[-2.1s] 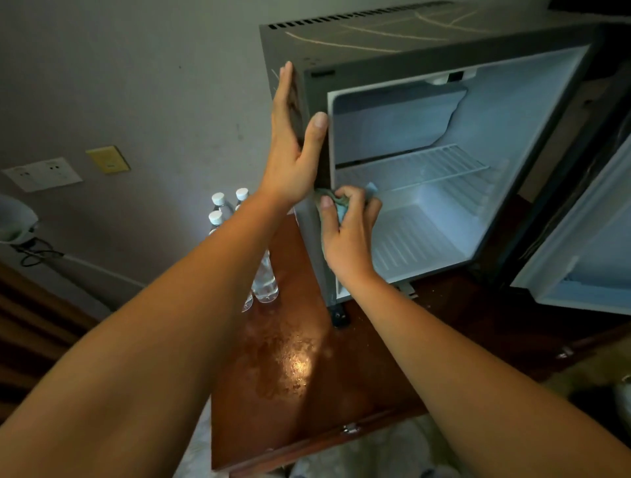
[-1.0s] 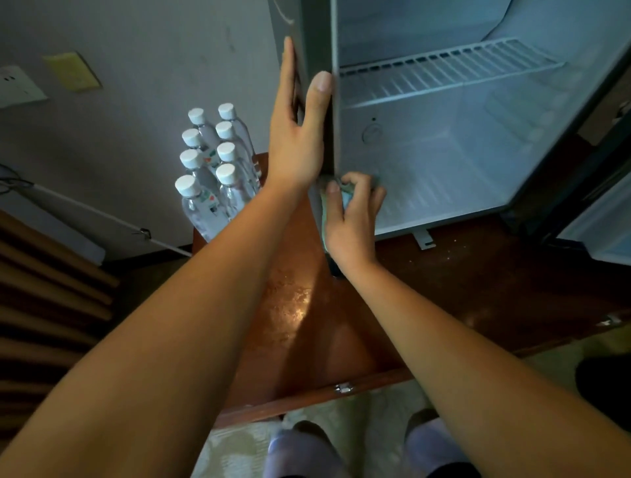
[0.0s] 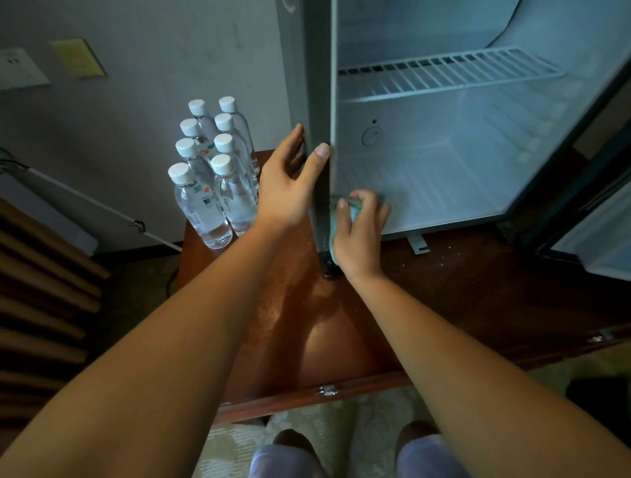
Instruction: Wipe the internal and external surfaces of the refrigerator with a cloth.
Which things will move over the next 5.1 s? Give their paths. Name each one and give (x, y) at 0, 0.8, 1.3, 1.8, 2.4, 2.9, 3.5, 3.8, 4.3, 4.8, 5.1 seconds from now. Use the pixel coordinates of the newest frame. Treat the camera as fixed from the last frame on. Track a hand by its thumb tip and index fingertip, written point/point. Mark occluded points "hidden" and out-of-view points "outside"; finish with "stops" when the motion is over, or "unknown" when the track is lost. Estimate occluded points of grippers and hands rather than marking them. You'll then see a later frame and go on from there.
blue-green cleaning cloth: (345, 217) (325, 255) (325, 233) (337, 188) (477, 135) outside hidden outside hidden outside outside
left hand: (327, 149)/(305, 128) (323, 151)/(303, 134) (320, 149)/(301, 131) (320, 122)/(302, 105) (451, 63)/(439, 73) outside unknown
right hand: (339, 203)/(347, 199) (360, 234)/(364, 238) (344, 215)/(346, 223) (355, 163)/(353, 163) (508, 101)/(478, 123) outside unknown

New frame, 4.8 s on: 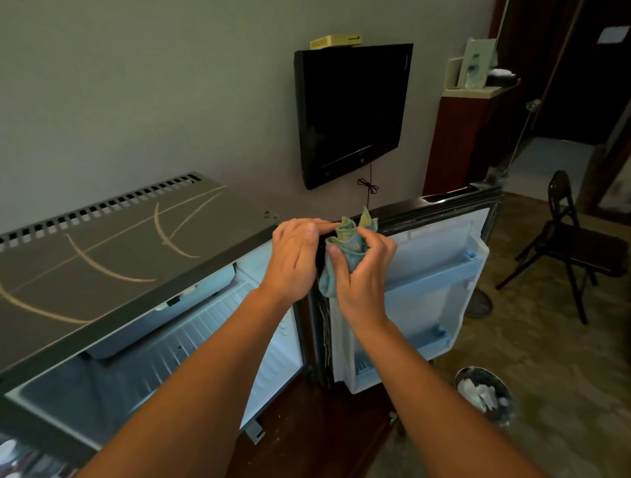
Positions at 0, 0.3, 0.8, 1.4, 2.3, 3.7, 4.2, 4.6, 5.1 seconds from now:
blue-green cleaning cloth: (346, 248) (370, 239) (347, 248) (330, 250) (337, 249) (338, 248) (406, 234) (432, 222) (447, 219)
mini fridge door with blue shelves: (409, 291) (409, 291) (409, 291) (409, 291) (409, 291) (409, 291) (404, 293) (401, 292) (397, 295)
left hand: (306, 224)/(336, 222) (307, 222)/(336, 222) (301, 219)/(337, 216) (300, 225)/(321, 215) (307, 224)/(330, 217) (309, 226)/(324, 216) (362, 220)/(360, 208) (372, 218)/(366, 205) (375, 224)/(372, 213)
right hand: (335, 247)/(359, 229) (358, 231)/(377, 224) (334, 241)/(355, 230) (314, 255)/(334, 237) (325, 247)/(344, 234) (325, 248)/(346, 233) (393, 237)/(411, 225) (425, 215)/(438, 207) (441, 214)/(455, 205)

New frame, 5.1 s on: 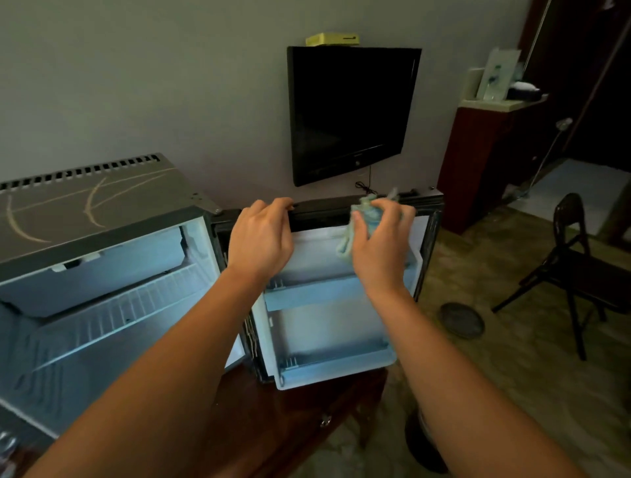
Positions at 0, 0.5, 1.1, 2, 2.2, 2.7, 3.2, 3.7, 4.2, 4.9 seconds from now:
blue-green cleaning cloth: (366, 217) (382, 214) (418, 217) (436, 214) (418, 214) (452, 238) (461, 239) (468, 267) (469, 272) (469, 252)
mini fridge door with blue shelves: (330, 294) (334, 293) (336, 289) (349, 279) (351, 278) (351, 282) (350, 290) (336, 307) (340, 313) (347, 306)
left hand: (283, 213)/(287, 202) (300, 208)/(303, 199) (382, 202)/(374, 200) (394, 201)/(389, 192) (394, 202)/(392, 193) (410, 207)/(403, 196) (410, 216)/(405, 201) (413, 229)/(411, 214) (417, 229)/(410, 217) (413, 223)/(407, 211)
right hand: (359, 211)/(376, 204) (372, 218)/(388, 206) (410, 215)/(427, 208) (427, 204)/(445, 198) (410, 212)/(426, 202) (450, 225)/(463, 220) (456, 231)/(469, 225) (461, 252)/(481, 244) (460, 254)/(481, 246) (457, 239)/(476, 231)

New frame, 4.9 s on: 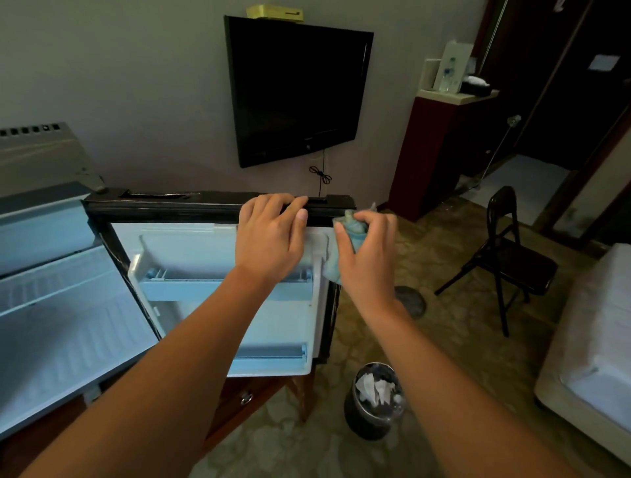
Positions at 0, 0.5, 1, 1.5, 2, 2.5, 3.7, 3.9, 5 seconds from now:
blue-green cleaning cloth: (350, 237) (354, 239) (356, 231) (346, 265) (350, 252) (349, 256) (345, 298) (345, 291) (339, 313)
mini fridge door with blue shelves: (227, 288) (234, 286) (241, 279) (242, 309) (240, 320) (235, 316) (231, 327) (226, 323) (240, 321)
left hand: (299, 208)/(300, 196) (303, 243)/(298, 220) (317, 260)/(307, 254) (308, 269)/(305, 266) (308, 276)/(303, 271) (305, 281)/(302, 270) (304, 292)/(302, 276) (303, 292)/(298, 278) (311, 352)/(304, 341)
right hand: (339, 224)/(358, 217) (348, 221)/(365, 217) (350, 218)/(364, 214) (341, 258)/(355, 251) (345, 241)/(360, 239) (341, 244)/(359, 240) (337, 287)/(354, 281) (339, 278)/(357, 275) (336, 305)/(349, 301)

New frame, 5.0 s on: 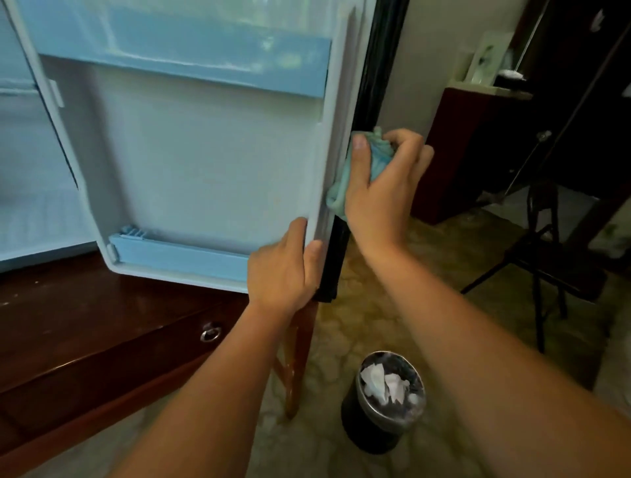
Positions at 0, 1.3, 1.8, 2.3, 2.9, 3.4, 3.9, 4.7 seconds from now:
blue-green cleaning cloth: (367, 166) (365, 167) (368, 143) (348, 226) (345, 218) (335, 154) (132, 14) outside
mini fridge door with blue shelves: (202, 123) (204, 109) (205, 111) (203, 110) (207, 107) (236, 122) (241, 114) (241, 114)
left hand: (314, 235)/(304, 226) (307, 235)/(302, 236) (305, 238)/(300, 238) (310, 234)/(305, 239) (319, 210)/(311, 221) (299, 199)/(298, 189) outside outside
right hand: (365, 141)/(385, 146) (356, 146)/(378, 149) (362, 115)/(386, 120) (339, 204)/(362, 201) (338, 201)/(354, 201) (342, 128)/(359, 131) outside outside

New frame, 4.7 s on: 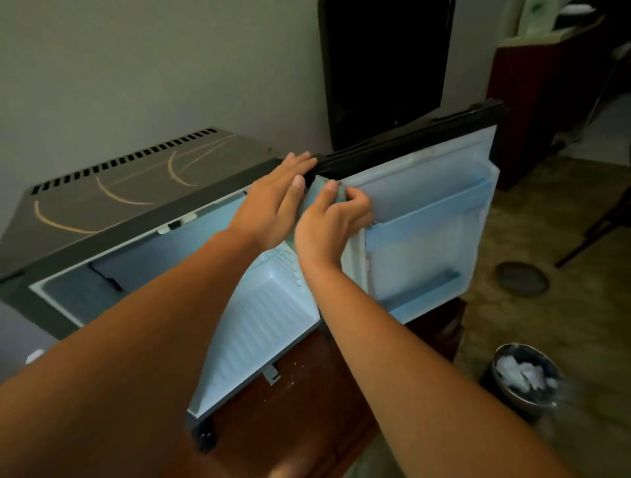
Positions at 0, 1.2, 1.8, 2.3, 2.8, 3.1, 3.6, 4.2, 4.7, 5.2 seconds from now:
blue-green cleaning cloth: (319, 195) (320, 212) (316, 234) (318, 249) (329, 283) (329, 289) (335, 314) (339, 323) (336, 343) (340, 345)
left hand: (301, 179)/(311, 162) (293, 183)/(311, 163) (288, 179)/(309, 162) (303, 187)/(310, 163) (337, 227)/(320, 216) (333, 232)/(326, 242) (345, 272)/(337, 268) (344, 281)/(337, 285) (343, 281)/(333, 289) (340, 282)/(333, 292)
right hand: (335, 186)/(345, 193) (324, 200)/(332, 199) (324, 220)/(332, 217) (328, 237)/(334, 233) (336, 268)/(342, 267) (336, 279)/(341, 277) (341, 304)/(346, 299) (344, 312)/(347, 309) (355, 333)/(357, 330) (358, 338)/(360, 335)

